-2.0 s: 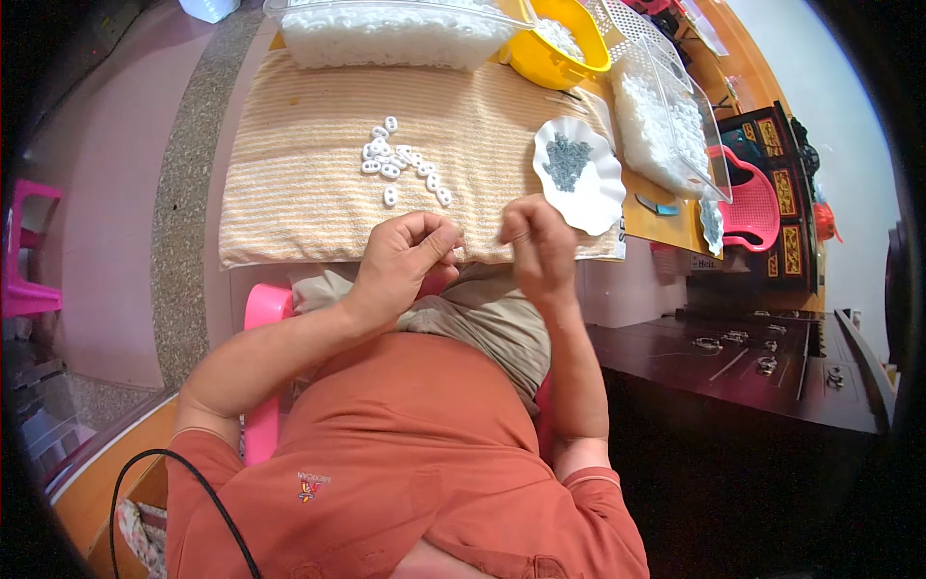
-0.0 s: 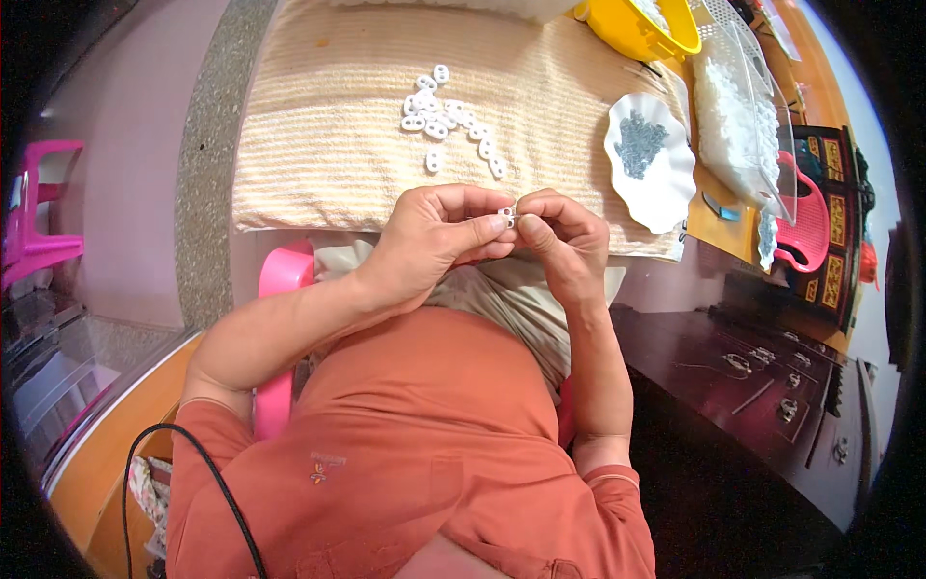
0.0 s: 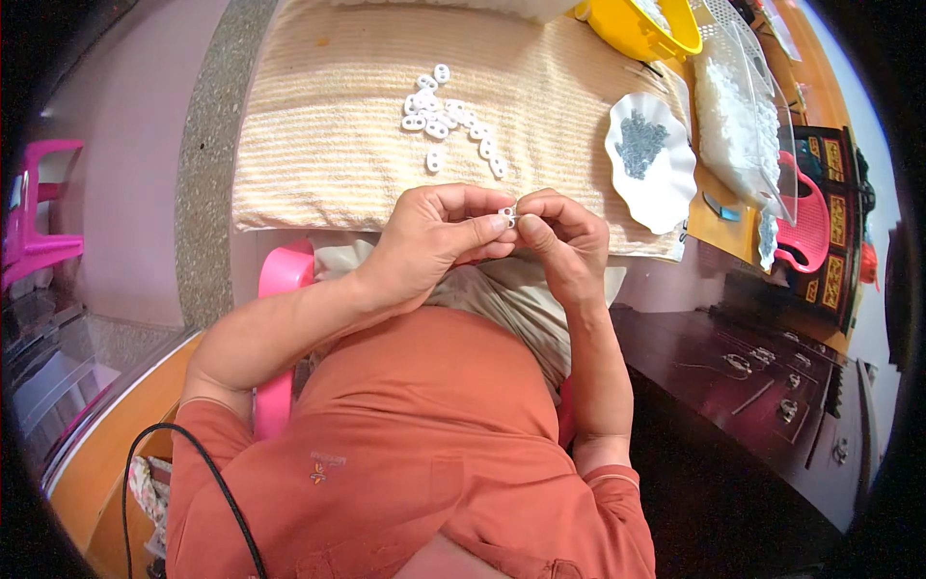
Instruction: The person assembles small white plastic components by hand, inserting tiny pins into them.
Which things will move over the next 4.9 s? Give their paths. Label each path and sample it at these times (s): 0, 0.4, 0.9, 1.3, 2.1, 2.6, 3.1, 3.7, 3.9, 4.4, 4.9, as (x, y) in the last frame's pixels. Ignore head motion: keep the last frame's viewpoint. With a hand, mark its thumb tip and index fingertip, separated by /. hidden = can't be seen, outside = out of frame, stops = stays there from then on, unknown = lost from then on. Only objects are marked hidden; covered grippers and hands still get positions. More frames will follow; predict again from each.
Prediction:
small white plastic insert: (506, 217) (506, 219) (504, 221) (506, 222) (508, 217) (511, 212) (484, 166) (477, 164) (482, 177) (490, 188) (492, 187)
white oval two-hole plastic shell: (498, 168) (498, 168) (498, 168) (498, 168) (498, 168) (498, 168) (500, 165) (518, 169) (524, 174) (524, 183) (536, 176)
left hand: (499, 219)/(509, 204) (499, 219)/(508, 208) (499, 224)/(505, 213) (501, 225)/(507, 214) (503, 222)/(509, 212) (499, 219)/(504, 203) (472, 175)/(477, 159) (470, 170)/(474, 159) (475, 180)/(479, 169) (483, 189)/(489, 179) (485, 191)/(491, 178)
right hand: (526, 219)/(521, 212) (524, 222)/(519, 216) (520, 224)/(514, 225) (522, 223)/(513, 226) (524, 217)/(510, 216) (539, 215)/(523, 203) (514, 174)/(515, 161) (520, 174)/(521, 155) (526, 178)/(524, 160) (520, 193)/(523, 168) (532, 187)/(529, 165)

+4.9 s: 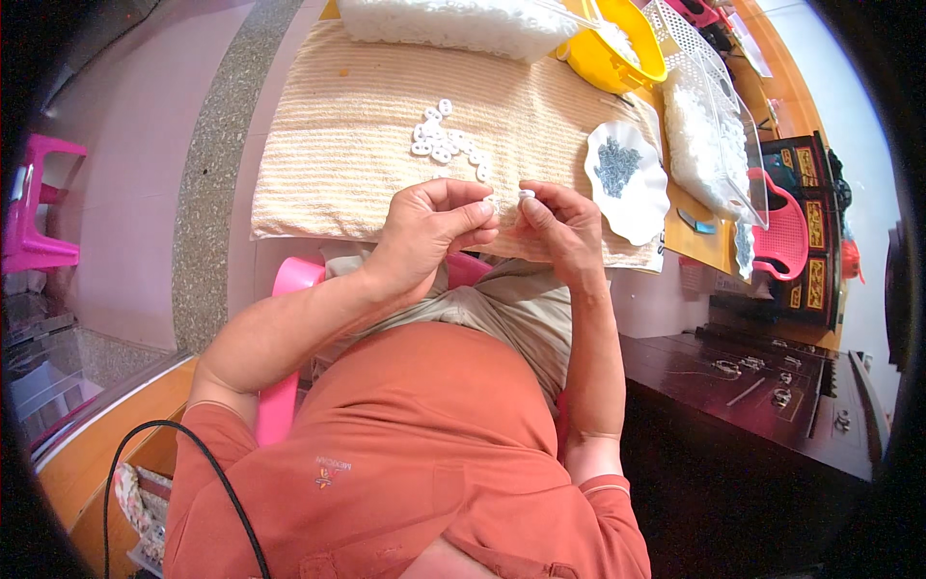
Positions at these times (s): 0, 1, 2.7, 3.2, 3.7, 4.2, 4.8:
small white plastic insert: (491, 203) (492, 210) (495, 218) (495, 221) (495, 221) (497, 223) (501, 229)
white oval two-hole plastic shell: (527, 195) (513, 208) (509, 215) (505, 219) (506, 221) stops
left hand: (485, 205)/(489, 195) (485, 212)/(489, 203) (487, 220)/(491, 211) (489, 222)/(492, 214) (490, 222)/(492, 215) (494, 223)/(496, 220) (493, 229)/(494, 225)
right hand: (524, 206)/(520, 188) (514, 219)/(512, 196) (514, 230)/(506, 203) (508, 233)/(502, 207) (509, 234)/(503, 208) (509, 238)/(503, 210) (511, 245)/(505, 215)

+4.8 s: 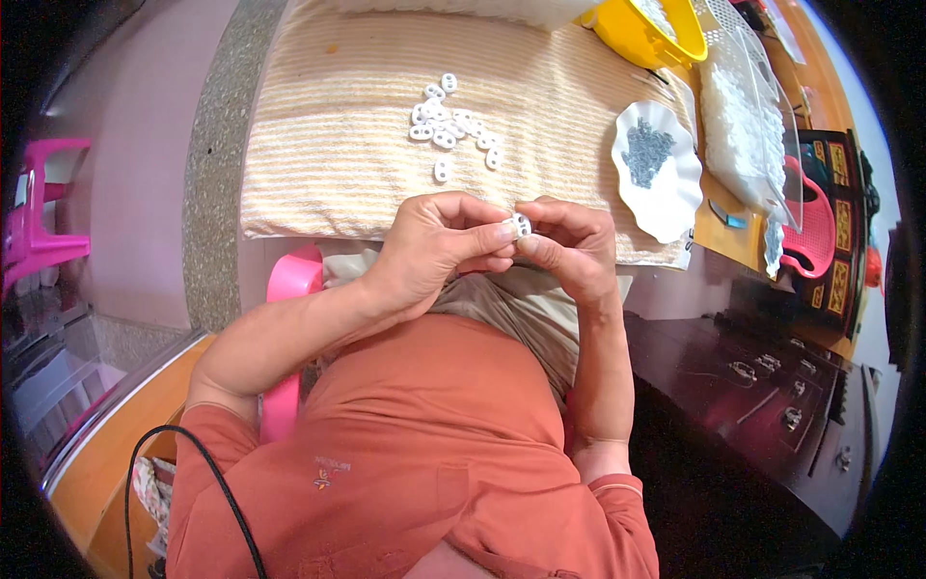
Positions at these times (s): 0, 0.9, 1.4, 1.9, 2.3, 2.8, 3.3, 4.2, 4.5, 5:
white oval two-hole plastic shell: (522, 226) (525, 232) (525, 239) (536, 242) (673, 138) hidden hidden hidden hidden hidden
small white plastic insert: (473, 127) (473, 127) (473, 127) (473, 127) (473, 127) (473, 127) (473, 127) (466, 120) (485, 131) (501, 185)
left hand: (502, 228)/(505, 221) (513, 231)/(511, 225) (517, 241)/(513, 237) (522, 244)/(517, 243) (510, 220)/(510, 220) (508, 217)/(505, 218) (537, 278)/(535, 273) (537, 285)/(535, 279) (521, 238)/(517, 237) (489, 192)/(498, 185)
right hand: (523, 244)/(518, 209) (527, 250)/(523, 213) (524, 257)/(522, 222) (537, 256)/(546, 233) (677, 148)/(684, 137) (719, 31)/(723, 25) (517, 148)/(510, 135) (484, 134)/(488, 119) (495, 141)/(497, 130) (511, 189)/(508, 174)

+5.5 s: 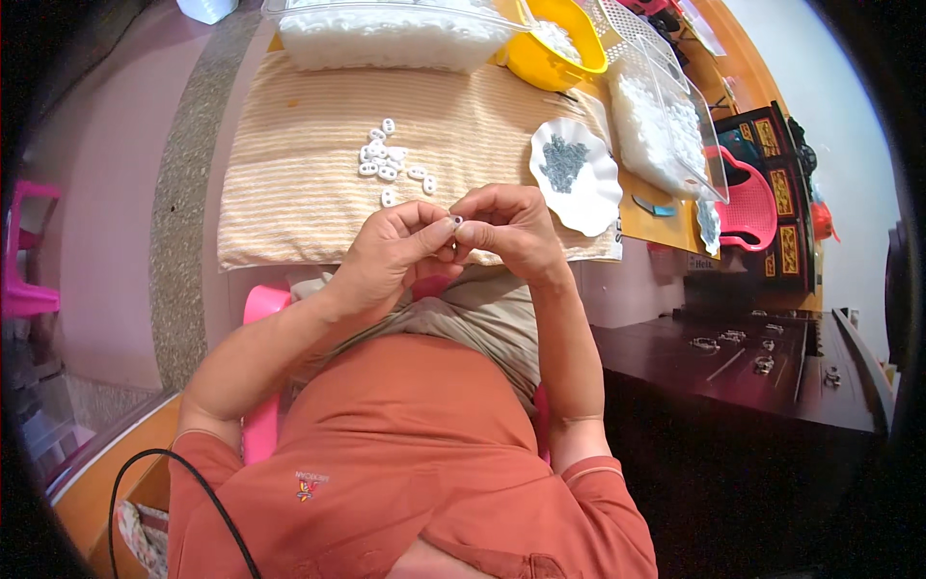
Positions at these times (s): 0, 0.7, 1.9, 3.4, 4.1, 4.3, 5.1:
small white plastic insert: (456, 221) (458, 239) hidden hidden (462, 249) stops
right hand: (462, 230)/(456, 218) (522, 207)/(518, 195) (584, 178)/(578, 169) (580, 186)/(577, 179) stops

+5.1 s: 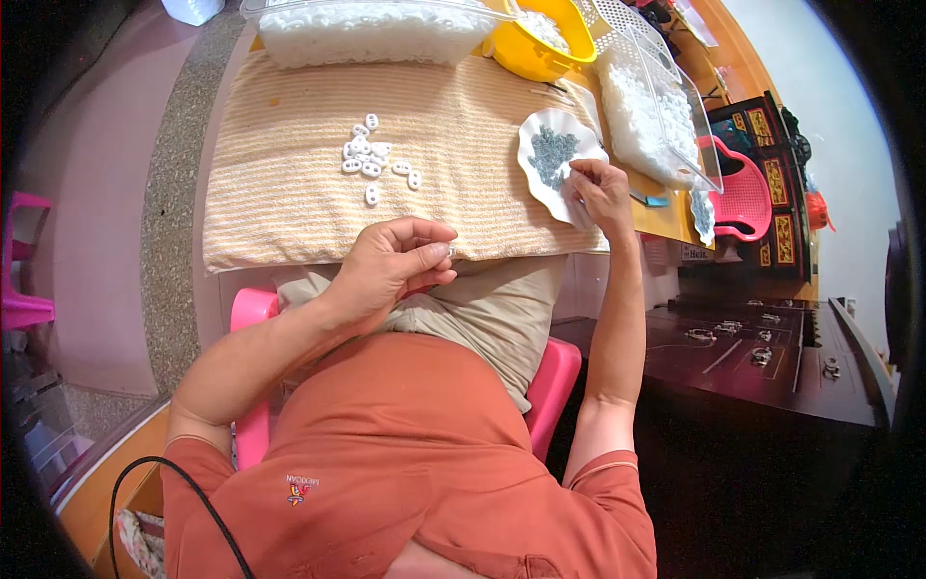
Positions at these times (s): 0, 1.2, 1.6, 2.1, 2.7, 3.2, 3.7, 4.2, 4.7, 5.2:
right hand: (574, 174)/(572, 168) (572, 184)/(570, 171) (572, 182)/(569, 174) (571, 188)/(566, 176) (571, 187)/(572, 180) (553, 181)/(553, 170) (555, 178)/(551, 169) (557, 179)/(559, 173) (558, 179)/(560, 177) (565, 177)/(564, 170)

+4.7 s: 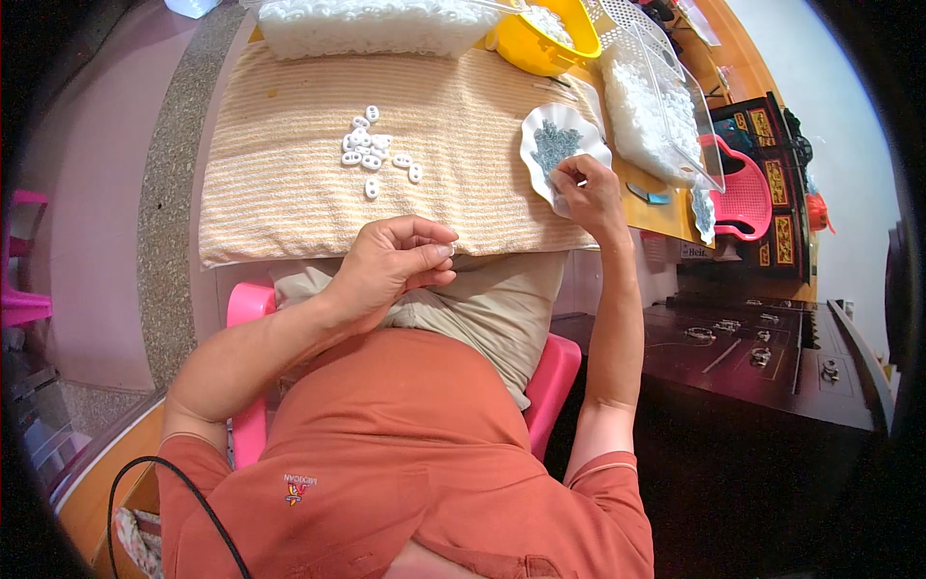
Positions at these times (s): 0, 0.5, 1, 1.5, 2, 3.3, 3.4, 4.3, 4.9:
small white plastic insert: (451, 249) (452, 248) (463, 238) (455, 229) (446, 226) (436, 236) (437, 237) (445, 240) (446, 227)
left hand: (443, 248)/(450, 238) (446, 247)/(454, 237) (454, 241)/(461, 239) (447, 229)/(457, 233) (439, 222)/(449, 233) (429, 217)/(436, 227) (430, 217)/(436, 228) (438, 221)/(448, 234) (433, 228)/(440, 217)
right hand: (560, 173)/(562, 172) (567, 171)/(566, 164) (508, 211)/(505, 205) (455, 237)/(456, 231) (453, 231)/(451, 226) (561, 171)/(564, 171) (565, 166)/(569, 167) (457, 232)/(452, 222) (462, 225)/(458, 224)

